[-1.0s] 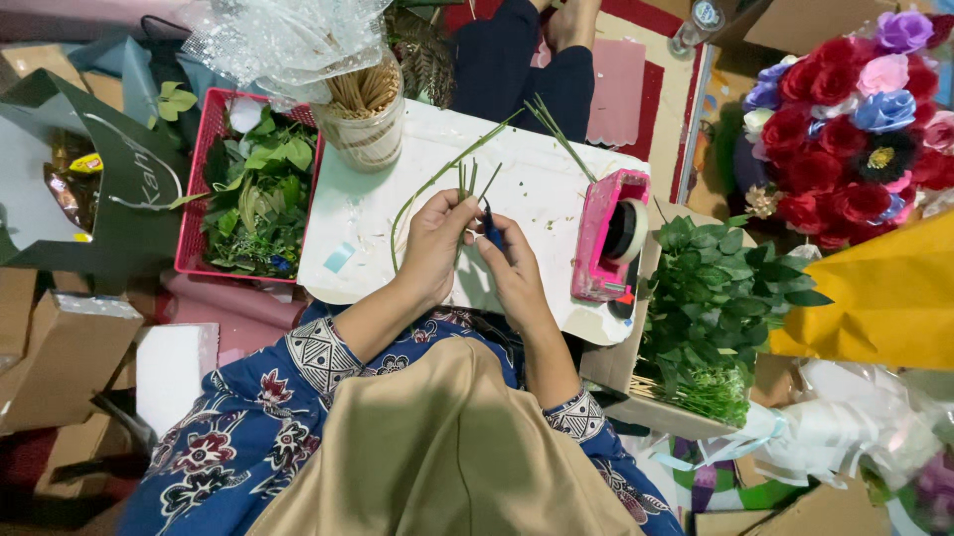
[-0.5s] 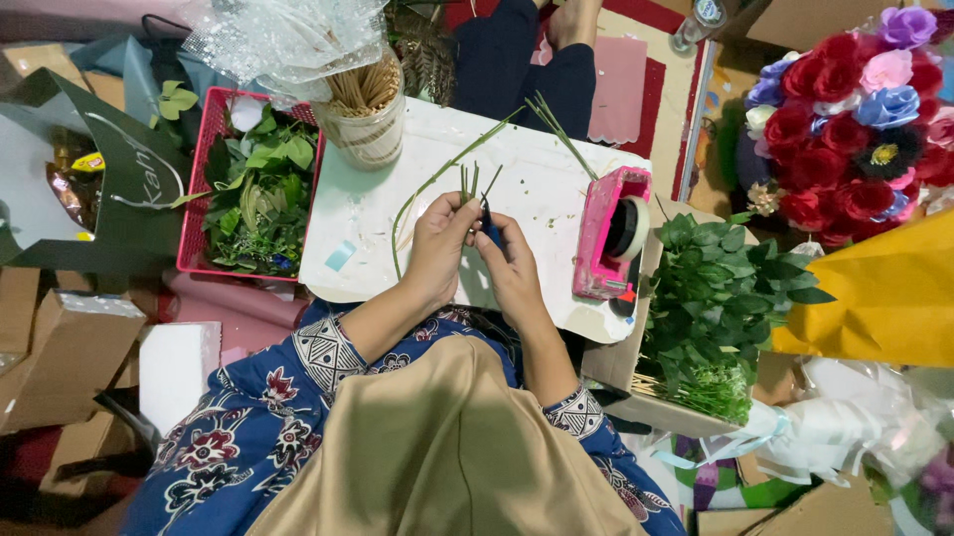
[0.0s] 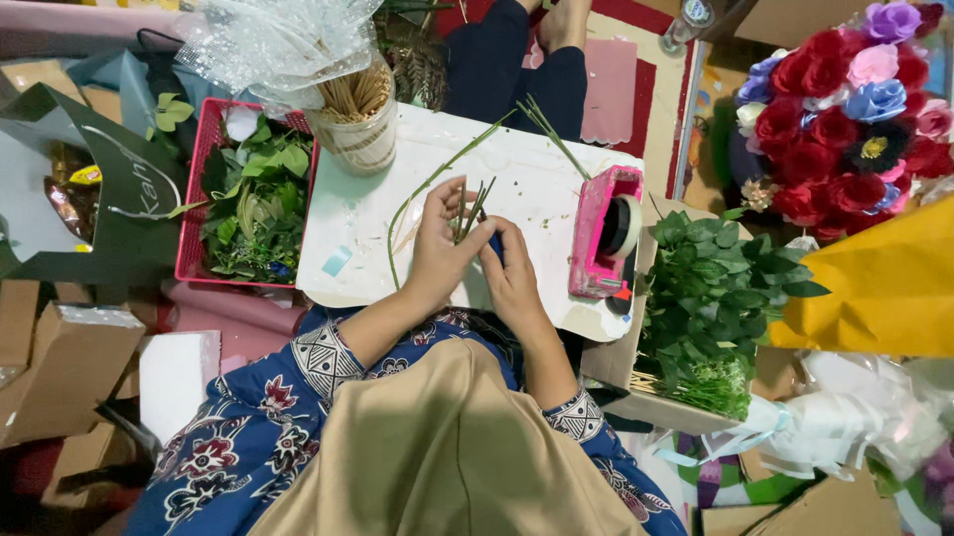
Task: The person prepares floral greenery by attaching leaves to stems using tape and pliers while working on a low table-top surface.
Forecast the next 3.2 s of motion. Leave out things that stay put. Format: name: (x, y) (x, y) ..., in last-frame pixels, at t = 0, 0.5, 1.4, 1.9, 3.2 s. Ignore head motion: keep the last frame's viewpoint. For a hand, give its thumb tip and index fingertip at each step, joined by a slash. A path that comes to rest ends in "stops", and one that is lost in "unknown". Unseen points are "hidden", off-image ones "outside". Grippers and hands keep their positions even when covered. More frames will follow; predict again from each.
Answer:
blue-handled pliers: (492, 238) (490, 238) (507, 255) (502, 250) (506, 262)
bunch of short green stems: (468, 213) (469, 227) (478, 255) (471, 260) hidden
left hand: (492, 223)/(465, 183) (487, 192)/(485, 185) (507, 233)/(506, 226) (490, 228)/(488, 223) (457, 151)/(458, 149)
right hand: (484, 240)/(482, 221) (482, 240)/(482, 229) (492, 249)/(493, 258) (485, 251)/(494, 257) (489, 272)/(522, 242)

